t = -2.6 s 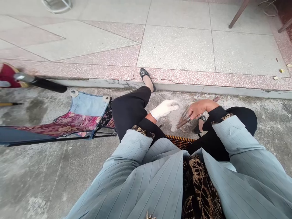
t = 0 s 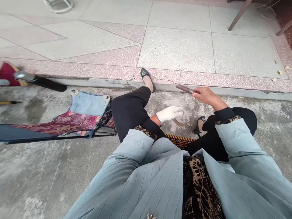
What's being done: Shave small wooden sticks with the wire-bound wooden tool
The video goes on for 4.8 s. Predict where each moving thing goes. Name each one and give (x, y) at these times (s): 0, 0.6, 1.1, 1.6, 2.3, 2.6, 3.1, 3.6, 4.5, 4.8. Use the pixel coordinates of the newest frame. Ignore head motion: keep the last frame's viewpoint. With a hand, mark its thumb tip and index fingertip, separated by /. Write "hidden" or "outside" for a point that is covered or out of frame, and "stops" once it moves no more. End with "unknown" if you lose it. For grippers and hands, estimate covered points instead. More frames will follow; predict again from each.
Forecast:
wire-bound wooden tool: (195, 93) (192, 95) (197, 112) (192, 95) (192, 95) (196, 108) (188, 99) (192, 117) (188, 99) (197, 103)
small curved wooden stick: (177, 122) (176, 122) (174, 121) (175, 122) (175, 122) (172, 121) (174, 122) (171, 121) (173, 122) (175, 122)
right hand: (193, 94)/(194, 97) (187, 99)/(189, 102) (190, 117)/(192, 117) (188, 98)/(189, 98) (188, 98)/(190, 98) (187, 112)/(190, 112) (185, 101)/(190, 102) (185, 121)/(190, 121) (185, 102)/(188, 105) (188, 106)/(191, 107)

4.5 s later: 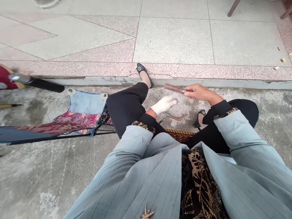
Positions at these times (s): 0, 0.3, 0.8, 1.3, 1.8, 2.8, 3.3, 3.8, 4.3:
wire-bound wooden tool: (186, 92) (196, 97) (193, 85) (200, 95) (188, 89) (198, 96) (189, 88) (185, 99) (198, 97)
left hand: (177, 102)/(176, 105) (181, 108)/(178, 110) (182, 107)/(178, 110) (180, 109)/(177, 111) (180, 104)/(178, 108) (181, 110)/(178, 112) (180, 106)/(178, 109) (177, 102)/(177, 105) (179, 105)/(179, 108)
right hand: (183, 96)/(186, 99) (186, 100)/(189, 101) (188, 87)/(191, 91) (191, 100)/(194, 99) (184, 91)/(187, 95) (189, 99)/(192, 100) (185, 90)/(187, 95) (183, 104)/(186, 106) (189, 102)/(191, 103)

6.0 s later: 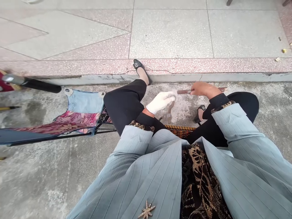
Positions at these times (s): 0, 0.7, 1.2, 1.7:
wire-bound wooden tool: (200, 91) (196, 91) (192, 76) (188, 86)
left hand: (175, 98)/(175, 101) (180, 101)/(178, 104) (183, 103)/(180, 106) unknown
right hand: (191, 95)/(193, 96) (189, 95)/(191, 96) (187, 78)/(189, 82) (183, 93)/(187, 96)

